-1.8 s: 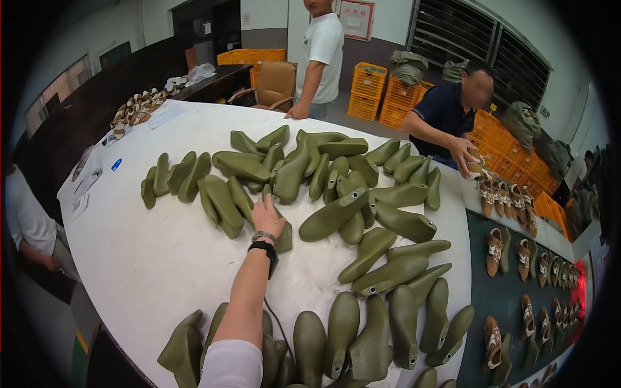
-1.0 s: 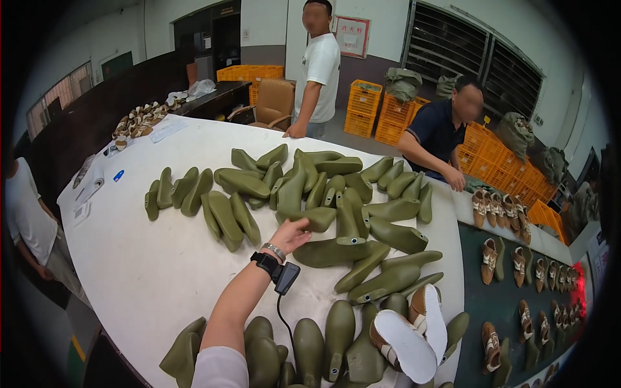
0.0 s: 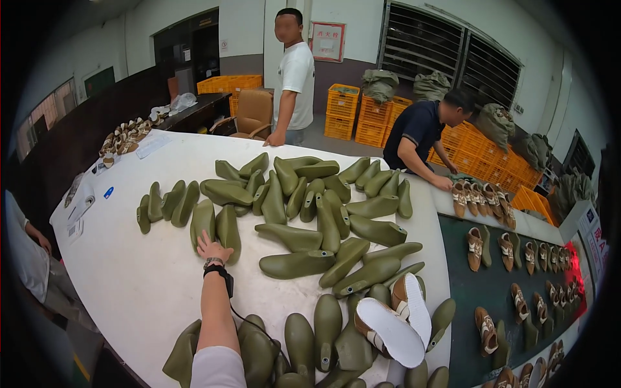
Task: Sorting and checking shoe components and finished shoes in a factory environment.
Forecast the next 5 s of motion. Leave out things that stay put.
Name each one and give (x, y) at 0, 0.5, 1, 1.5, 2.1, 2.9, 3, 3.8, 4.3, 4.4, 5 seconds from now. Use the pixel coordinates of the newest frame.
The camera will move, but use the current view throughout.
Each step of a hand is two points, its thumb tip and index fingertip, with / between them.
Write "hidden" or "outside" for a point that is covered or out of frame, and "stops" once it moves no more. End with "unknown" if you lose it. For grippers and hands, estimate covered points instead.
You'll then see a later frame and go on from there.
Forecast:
olive green shoe last: hidden (302, 386) (302, 386) (302, 386) outside outside outside outside (495, 323) (476, 319) (475, 346)
left hand: (232, 251)/(218, 248) (285, 213)/(281, 203) (280, 363)/(281, 313) outside unknown
right hand: outside outside/(436, 387) outside/(427, 383) outside/(427, 380) outside outside outside outside (495, 339)/(502, 322) (474, 334)/(478, 320) (476, 354)/(479, 336)

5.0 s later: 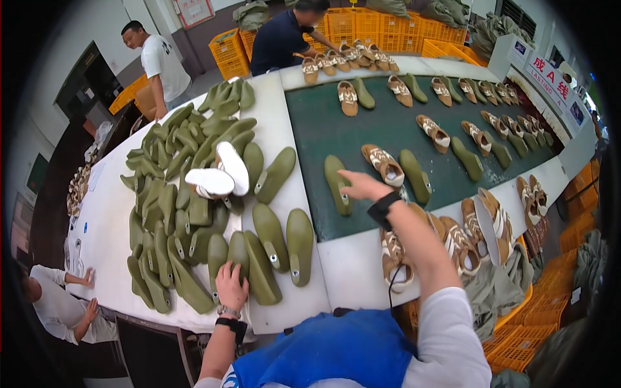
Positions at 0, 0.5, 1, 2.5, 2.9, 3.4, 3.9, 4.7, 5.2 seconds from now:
brown and white sneaker: (395, 258) (386, 253) (321, 256) (341, 218) (315, 104) (313, 166) stops
left hand: (243, 280)/(238, 267) (241, 274)/(234, 261) (313, 268)/(304, 252) (296, 264)/(281, 249) (299, 271)/(285, 257) (300, 270)/(286, 257) (291, 259)/(278, 245) (216, 205)/(214, 195) (27, 256)/(28, 254)
right hand: (342, 193)/(338, 173) (380, 291)/(387, 283) (327, 299)/(325, 279) (345, 242)/(352, 231) (315, 155)/(320, 148) (310, 201)/(306, 189) (280, 255)/(275, 240) (250, 230)/(241, 223) (334, 38)/(323, 42)

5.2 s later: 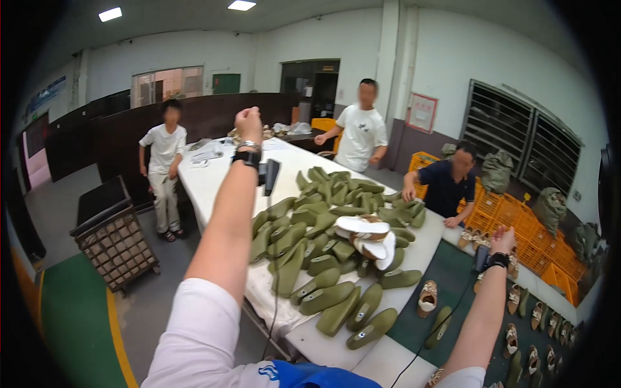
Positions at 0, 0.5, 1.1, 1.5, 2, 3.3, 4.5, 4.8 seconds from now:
olive green shoe last: (400, 279) (400, 279) (400, 279) (400, 279) (400, 279) (400, 279) (408, 277) (415, 276)
left hand: (255, 107)/(254, 108) (313, 185)/(311, 182) (348, 321)/(347, 300) (352, 340)/(355, 315) (359, 336)/(367, 318) (361, 336)/(363, 326) (354, 345)/(361, 337) (352, 343)/(360, 335)
right hand: (511, 228)/(505, 226) (479, 250)/(475, 251) (353, 319)/(363, 307) (356, 338)/(362, 326) (361, 347)/(369, 336) (361, 338)/(366, 330) (387, 274)/(389, 276) (397, 288)/(397, 286)

